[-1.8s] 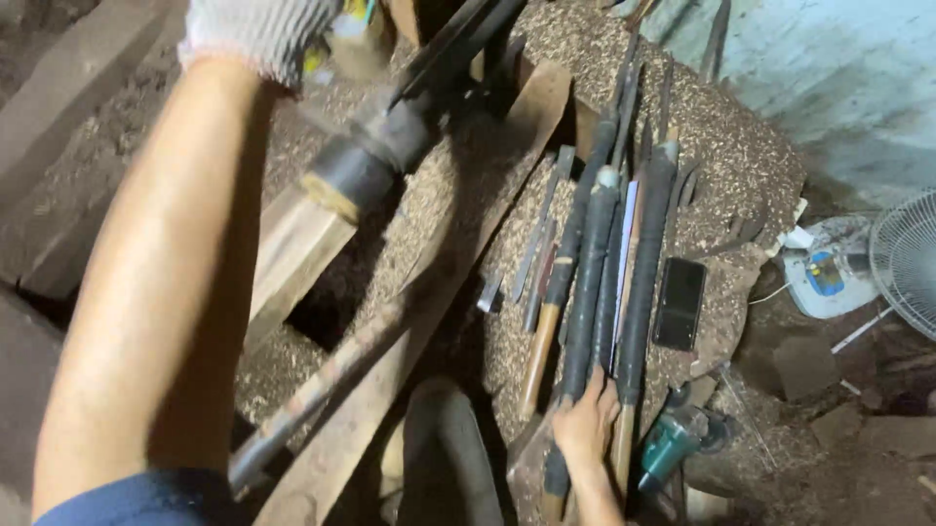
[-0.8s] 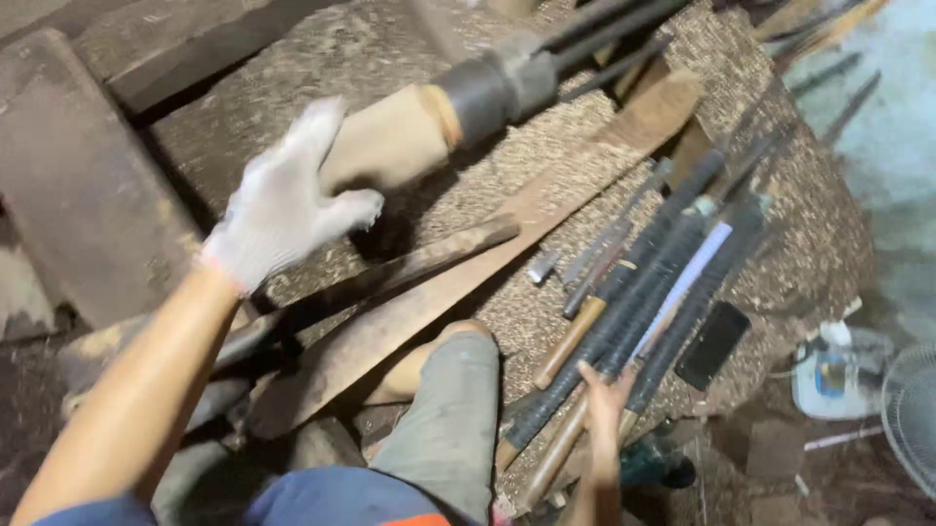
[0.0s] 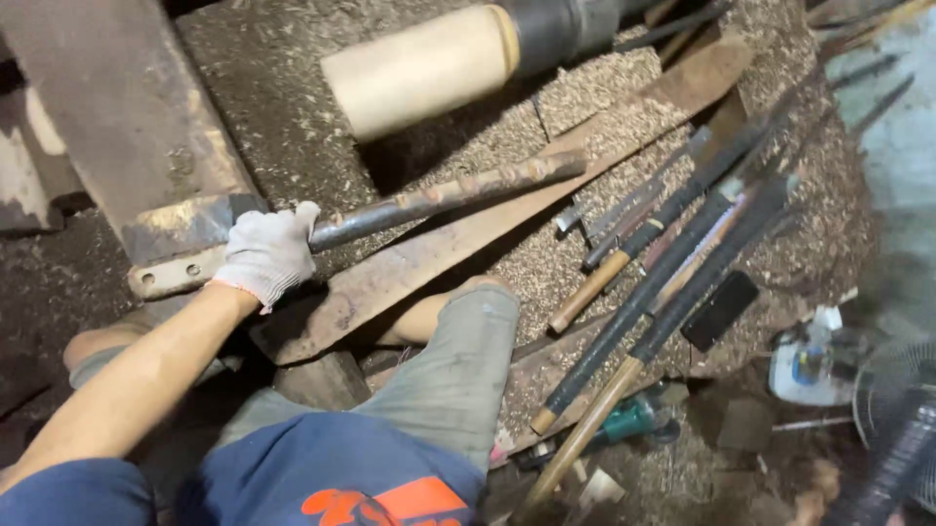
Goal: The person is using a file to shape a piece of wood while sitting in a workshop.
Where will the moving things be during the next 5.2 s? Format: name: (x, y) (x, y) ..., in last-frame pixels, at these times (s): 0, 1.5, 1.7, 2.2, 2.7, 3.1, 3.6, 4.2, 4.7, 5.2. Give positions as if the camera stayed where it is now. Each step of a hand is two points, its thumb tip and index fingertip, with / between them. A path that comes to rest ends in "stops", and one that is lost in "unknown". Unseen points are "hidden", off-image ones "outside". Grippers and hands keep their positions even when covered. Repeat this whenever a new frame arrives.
long turning chisel with black-wrapped handle: (895, 460) (563, 226) (562, 225) (541, 249) (516, 260) (521, 255) (543, 237) (530, 248) (506, 243) (550, 234)
metal tool rest bar on a wooden block: (351, 225) (310, 178) stops
left hand: (300, 250)/(306, 231) (485, 156)/(475, 140) (482, 151)/(474, 138) (483, 150)/(478, 139) (487, 129)/(483, 147) (478, 125)/(481, 147) (467, 161)/(462, 145) (472, 157)/(469, 143) (478, 138)/(481, 131) (482, 154)/(481, 145)
right hand: (843, 487)/(814, 406) (567, 269)/(548, 204) (569, 272)/(551, 212) (547, 294)/(544, 281) (518, 302)/(519, 279) (523, 298)/(525, 288) (551, 278)/(536, 244) (539, 291)/(535, 274) (512, 292)/(512, 256) (558, 276)/(548, 244)

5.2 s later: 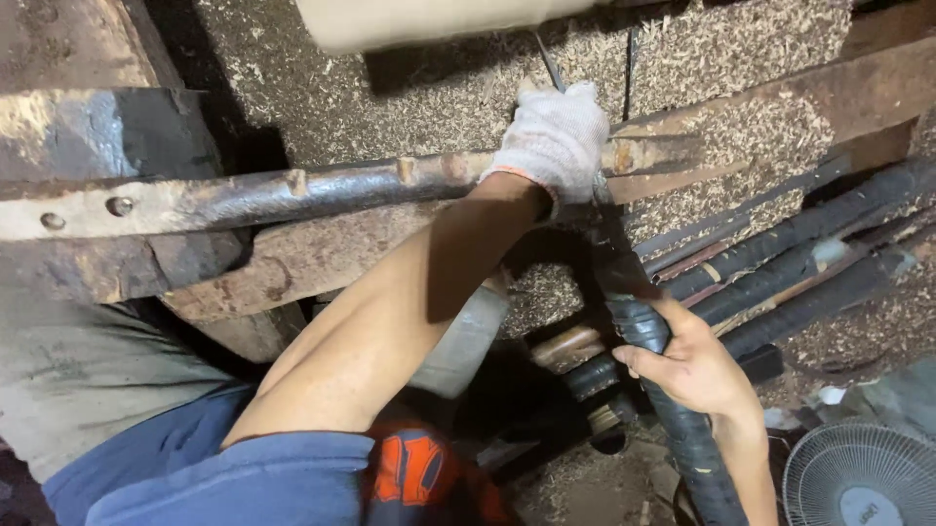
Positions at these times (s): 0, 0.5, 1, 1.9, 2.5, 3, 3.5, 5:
long turning chisel with black-wrapped handle: (638, 321) (626, 317) (599, 320) (625, 318) (617, 314) (597, 316) stops
left hand: (578, 156)/(580, 138) (572, 146)/(569, 126) (575, 132)/(571, 111) (579, 157)/(579, 132) (573, 122)/(572, 110) (591, 105)/(586, 107) (589, 132)/(589, 110) (602, 124)/(618, 89)
right hand: (619, 353)/(618, 302) (610, 354)/(608, 305) (579, 357)/(585, 301) (607, 349)/(602, 304) (598, 350)/(594, 306) (574, 353)/(583, 289) (567, 352)/(581, 287) (573, 347)/(588, 293)

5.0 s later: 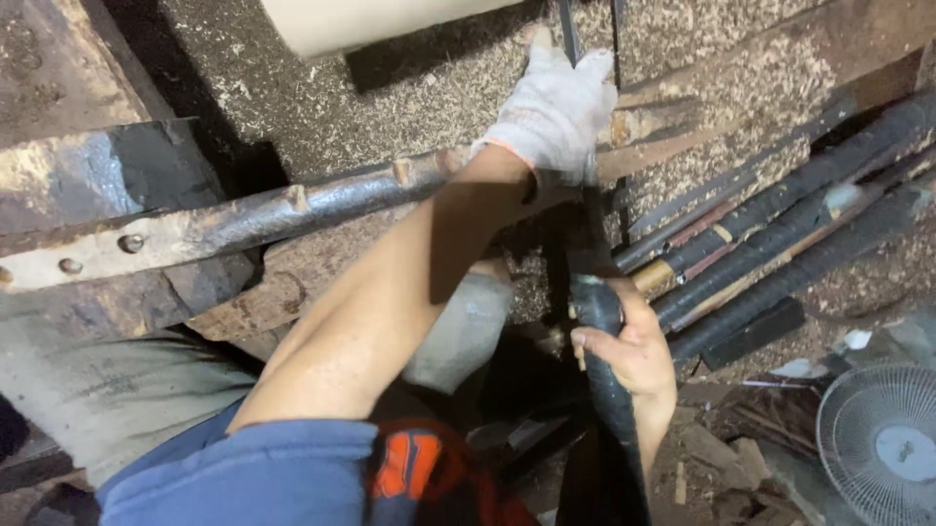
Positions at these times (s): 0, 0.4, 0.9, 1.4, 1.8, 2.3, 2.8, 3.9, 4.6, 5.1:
long turning chisel with black-wrapped handle: (595, 302) (571, 396) (582, 417) (636, 331) (660, 295) (629, 308) (582, 328) (642, 292) (600, 308) (567, 319)
left hand: (587, 112)/(601, 74) outside (574, 85)/(604, 8) (552, 142)/(599, 104) (556, 116)/(548, 101) (561, 109)/(554, 102) (557, 113)/(547, 102) (536, 115)/(533, 95) (545, 100)/(539, 94) (548, 100)/(547, 92)
right hand: (577, 340)/(588, 284) (554, 427)/(596, 357) (567, 454)/(587, 369) (625, 370)/(630, 273) (656, 334)/(640, 299) (616, 355)/(605, 301) (562, 370)/(566, 309) (632, 324)/(620, 245) (586, 344)/(587, 280) (544, 349)/(550, 323)

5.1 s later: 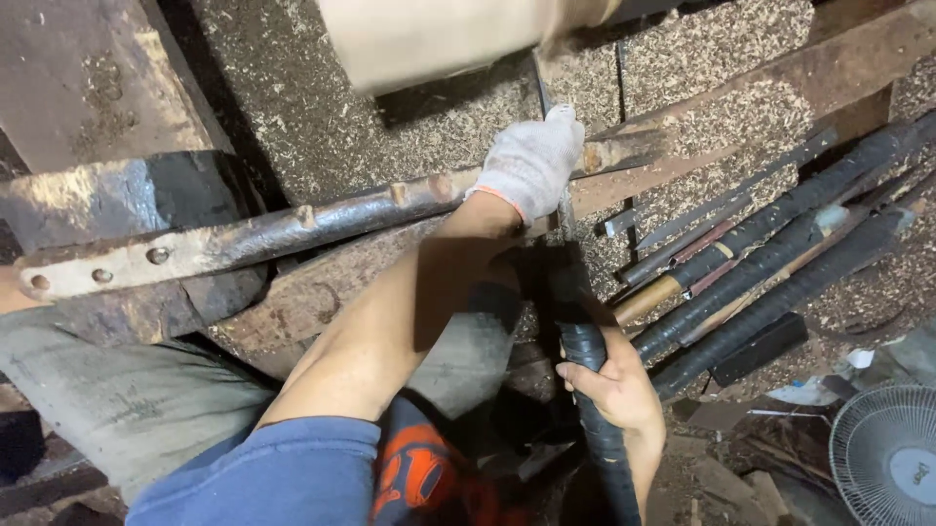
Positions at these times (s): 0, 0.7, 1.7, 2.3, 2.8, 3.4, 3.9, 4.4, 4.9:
long turning chisel with black-wrapped handle: (582, 342) (643, 326) (616, 323) (588, 326) (629, 318) (646, 311) (609, 315) (579, 324) (601, 327)
left hand: (564, 139)/(562, 131) (563, 149)/(562, 131) (564, 143)/(566, 135) (569, 153)/(583, 130) (560, 140)/(555, 123) (567, 150)/(566, 135) (570, 137)/(571, 131) (591, 131)/(589, 127) (571, 151)/(575, 135)
right hand: (561, 371)/(566, 345) (629, 356)/(628, 284) (600, 366)/(613, 289) (572, 367)/(597, 291) (618, 354)/(618, 290) (639, 352)/(635, 287) (593, 363)/(605, 284) (556, 366)/(583, 288) (585, 369)/(602, 291)

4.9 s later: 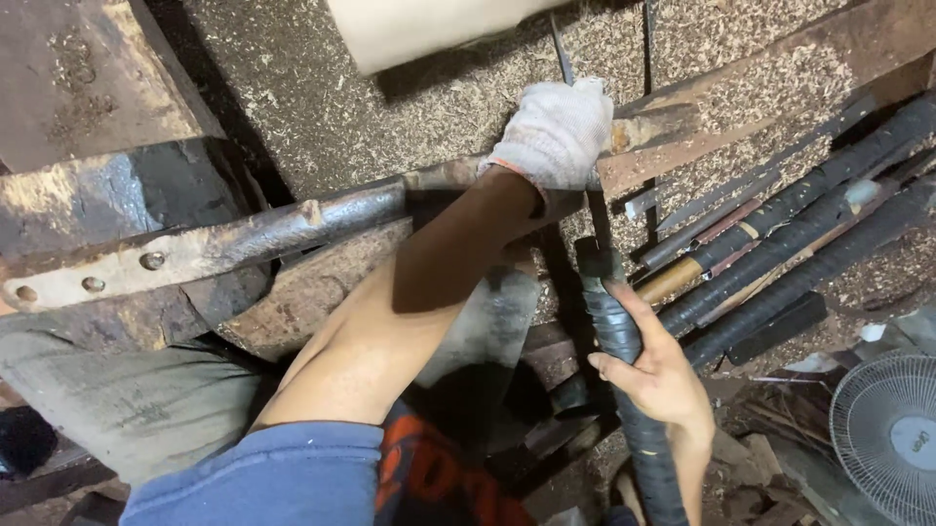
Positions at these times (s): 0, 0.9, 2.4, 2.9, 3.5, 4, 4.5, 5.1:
long turning chisel with black-wrapped handle: (611, 321) (585, 360) (670, 291) (665, 294) (624, 316) (592, 326) (655, 300) (671, 294)
metal tool rest bar on a wooden block: (339, 213) (323, 216) (358, 210) stops
left hand: (579, 137)/(583, 121) (581, 141)/(620, 90) (579, 140)/(578, 124) (578, 148)/(575, 134) (574, 148)/(576, 131) (578, 136)/(573, 129) (578, 150)/(576, 133) (578, 153)/(580, 141)
right hand: (595, 364)/(612, 285) (567, 396)/(594, 322) (668, 325)/(651, 250) (664, 332)/(643, 271) (610, 350)/(609, 306) (577, 360)/(584, 307) (650, 337)/(646, 267) (667, 331)/(654, 261)

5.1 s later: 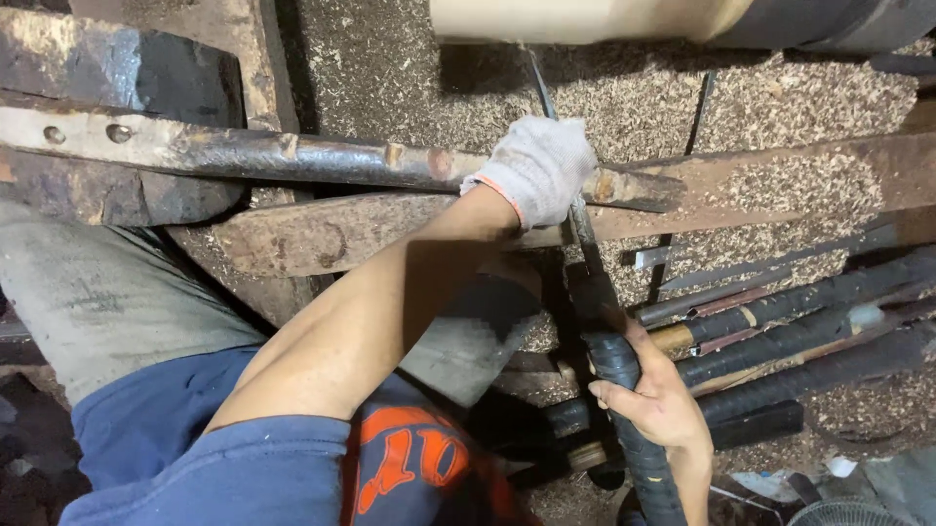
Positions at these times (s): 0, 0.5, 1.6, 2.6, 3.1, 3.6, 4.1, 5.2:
long turning chisel with black-wrapped handle: (611, 355) (573, 360) (580, 355) (597, 353) (564, 354) (526, 350) (553, 356) (609, 352)
left hand: (559, 181)/(564, 171) (567, 174)/(570, 165) (562, 170)/(566, 160) (559, 180)/(564, 170) (569, 173)/(572, 161) (575, 160)/(575, 149) (572, 170)/(572, 156) (562, 183)/(569, 170)
right hand: (596, 391)/(606, 317) (551, 403)/(577, 325) (559, 391)/(580, 314) (580, 394)/(593, 327) (539, 395)/(570, 322) (495, 385)/(537, 323) (527, 392)/(557, 317) (594, 392)/(603, 320)

